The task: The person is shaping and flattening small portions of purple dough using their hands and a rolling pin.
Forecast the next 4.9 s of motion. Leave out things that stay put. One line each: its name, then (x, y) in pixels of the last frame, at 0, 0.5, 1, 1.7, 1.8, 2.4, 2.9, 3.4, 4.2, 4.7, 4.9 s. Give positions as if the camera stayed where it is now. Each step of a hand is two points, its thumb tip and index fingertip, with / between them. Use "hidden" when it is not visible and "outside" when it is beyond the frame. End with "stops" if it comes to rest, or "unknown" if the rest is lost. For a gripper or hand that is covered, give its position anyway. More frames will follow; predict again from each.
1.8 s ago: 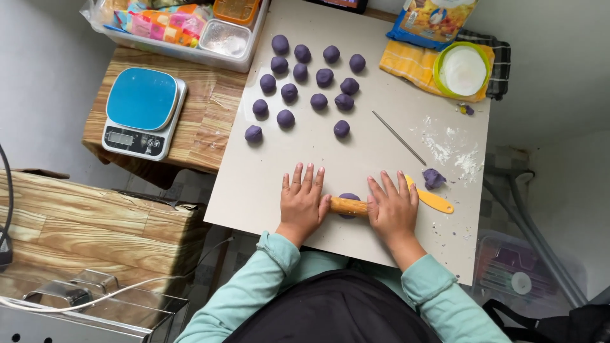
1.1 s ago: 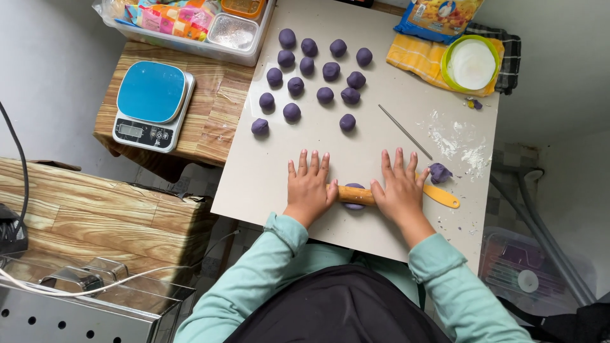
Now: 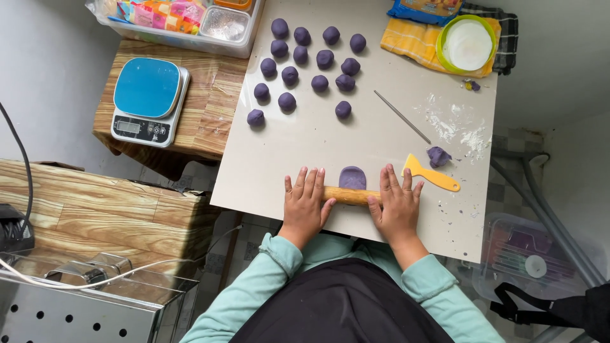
wooden rolling pin: (352, 196) (355, 175) (351, 190) (358, 165) (358, 165) (354, 178) (382, 151) (378, 152) (391, 161) stops
flat piece of purple dough: (352, 185) (352, 185) (352, 185) (352, 185) (352, 185) (352, 185) (352, 185) (352, 184) (365, 185) (354, 181) (354, 181)
left hand: (335, 200)/(322, 171) (335, 160)/(324, 131) (337, 190)/(324, 158) (344, 146)/(324, 107) (344, 147)/(324, 109) (342, 166)/(327, 133) (330, 170)/(320, 141) (353, 171)/(351, 164) (364, 183)/(362, 173) (341, 180)/(342, 163) (345, 179)/(342, 162)
right hand: (371, 197)/(381, 171) (368, 159)/(385, 125) (368, 189)/(382, 161) (367, 141)/(391, 109) (367, 141)/(390, 109) (363, 172)/(378, 143) (387, 176)/(402, 161) (405, 171)/(408, 160) (434, 169)/(419, 164) stops

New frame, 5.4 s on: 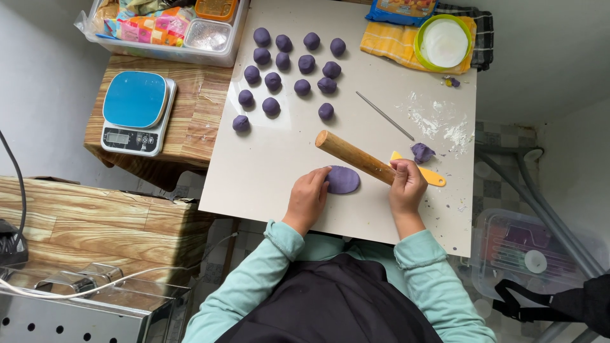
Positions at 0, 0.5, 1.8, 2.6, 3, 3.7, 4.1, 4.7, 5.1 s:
wooden rolling pin: (363, 161) (349, 170) (345, 166) (341, 184) (341, 171) (341, 162) (341, 163) (340, 175) (339, 184)
left hand: (326, 180)/(330, 167) (325, 190)/(333, 183) (323, 134)/(313, 106) (323, 171)/(309, 140) (327, 150)/(306, 112) (327, 129)/(302, 98) (327, 135)/(303, 106) (329, 157)/(311, 126) (328, 176)/(313, 146)
right hand: (404, 162)/(391, 165) (387, 166)/(383, 170) (369, 153)/(371, 125) (359, 184)/(369, 159) (362, 159)/(363, 135) (354, 145)/(374, 117) (355, 146)/(373, 121) (356, 168)/(364, 146) (353, 189)/(365, 161)

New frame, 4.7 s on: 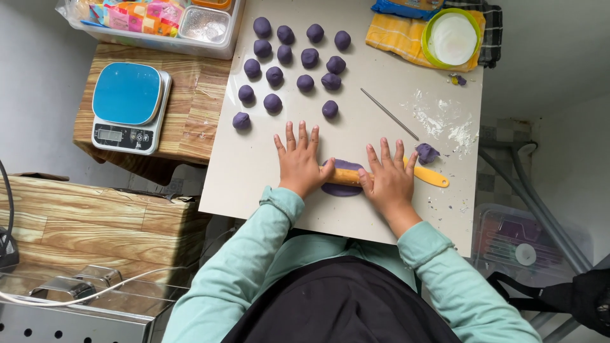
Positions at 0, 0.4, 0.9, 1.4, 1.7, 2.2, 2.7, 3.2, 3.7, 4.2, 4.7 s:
wooden rolling pin: (344, 177) (344, 187) (343, 182) (343, 168) (343, 164) (343, 174) (341, 182) (340, 190) (340, 186) (341, 174) (342, 163)
left hand: (334, 160)/(315, 127) (333, 179)/(317, 148) (334, 172)/(316, 141) (332, 145)/(306, 110) (331, 135)/(304, 102) (333, 159)/(310, 124) (333, 175)/(313, 143) (320, 178)/(315, 156) (320, 172)/(308, 144) (321, 150)/(301, 119) (321, 129)/(300, 100)
right hand: (361, 171)/(369, 147) (358, 193)/(371, 164) (356, 183)/(373, 153) (359, 153)/(375, 122) (357, 147)/(377, 113) (356, 167)/(371, 139) (355, 185)/(371, 156) (350, 202)/(364, 173) (352, 188)/(362, 159) (355, 159)/(366, 132) (353, 141)/(372, 110)

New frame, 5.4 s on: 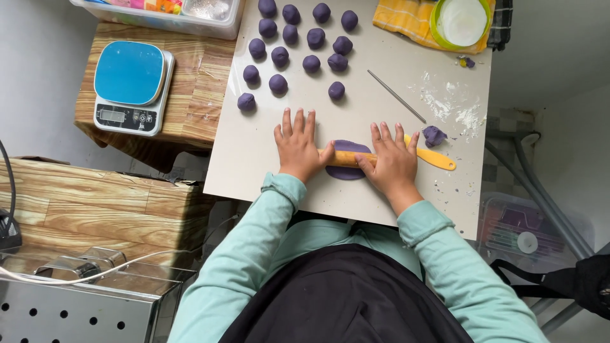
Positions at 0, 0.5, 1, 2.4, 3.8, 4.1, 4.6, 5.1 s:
wooden rolling pin: (346, 159) (344, 170) (346, 165) (347, 145) (346, 166) (346, 168) (346, 156) (346, 145)
left hand: (333, 142)/(313, 112) (332, 164)/(313, 131) (335, 153)/(312, 118) (326, 121)/(305, 85) (315, 155)/(310, 134) (318, 161)/(308, 138) (314, 136)/(307, 109) (311, 118)/(302, 87)
right hand: (354, 157)/(373, 125) (353, 178)/(375, 145) (353, 168)/(375, 135) (352, 132)/(376, 96) (353, 175)/(372, 143) (355, 180)/(372, 149) (355, 152)/(370, 121) (356, 125)/(376, 94)

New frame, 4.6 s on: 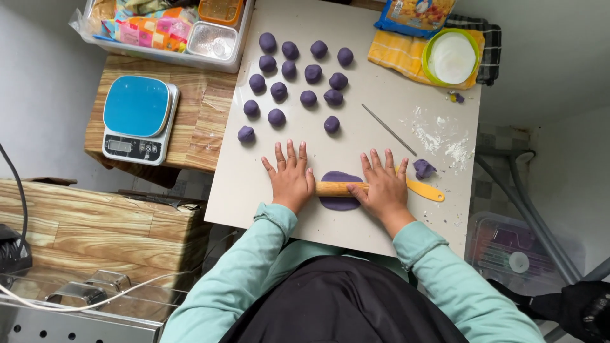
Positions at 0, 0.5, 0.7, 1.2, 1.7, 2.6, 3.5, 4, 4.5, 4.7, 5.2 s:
wooden rolling pin: (339, 190) (339, 179) (339, 178) (338, 190) (337, 201) (339, 205) (341, 181) (345, 186) (347, 205) (347, 208) (345, 209)
left hand: (310, 169)/(303, 144) (307, 152)/(299, 123) (307, 153)/(299, 124) (306, 175)/(302, 153) (306, 193)/(303, 171) (308, 196)/(301, 175) (315, 155)/(317, 125) (337, 158)/(314, 134) (339, 193)/(316, 166) (341, 203)/(316, 174) (340, 205)/(314, 174)
right hand: (348, 186)/(363, 156) (348, 162)/(368, 132) (347, 164)/(368, 133) (348, 191)/(366, 159) (345, 211)/(367, 178) (357, 213)/(371, 180) (359, 162)/(367, 140) (357, 169)/(366, 147) (358, 204)/(371, 178) (359, 216)/(373, 187) (357, 215)/(371, 186)

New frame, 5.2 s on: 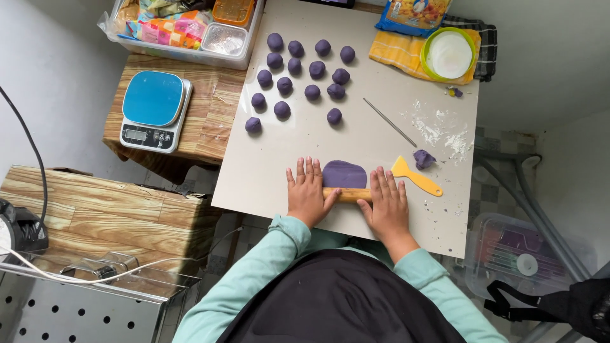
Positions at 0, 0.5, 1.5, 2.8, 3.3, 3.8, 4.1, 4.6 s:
wooden rolling pin: (347, 195) (347, 178) (346, 179) (345, 173) (345, 175) (346, 195) (345, 192) (346, 174)
left hand: (342, 191)/(317, 162) (339, 155)/(317, 122) (338, 160)/(312, 131) (337, 146)/(312, 115) (337, 154)/(311, 123) (336, 198)/(316, 166) (338, 192)/(315, 160) (337, 152)/(312, 118)
right hand: (358, 202)/(372, 173) (359, 164)/(370, 141) (357, 168)/(371, 148) (356, 158)/(372, 134) (356, 163)/(371, 141) (354, 203)/(374, 175) (354, 198)/(373, 172) (357, 160)/(375, 136)

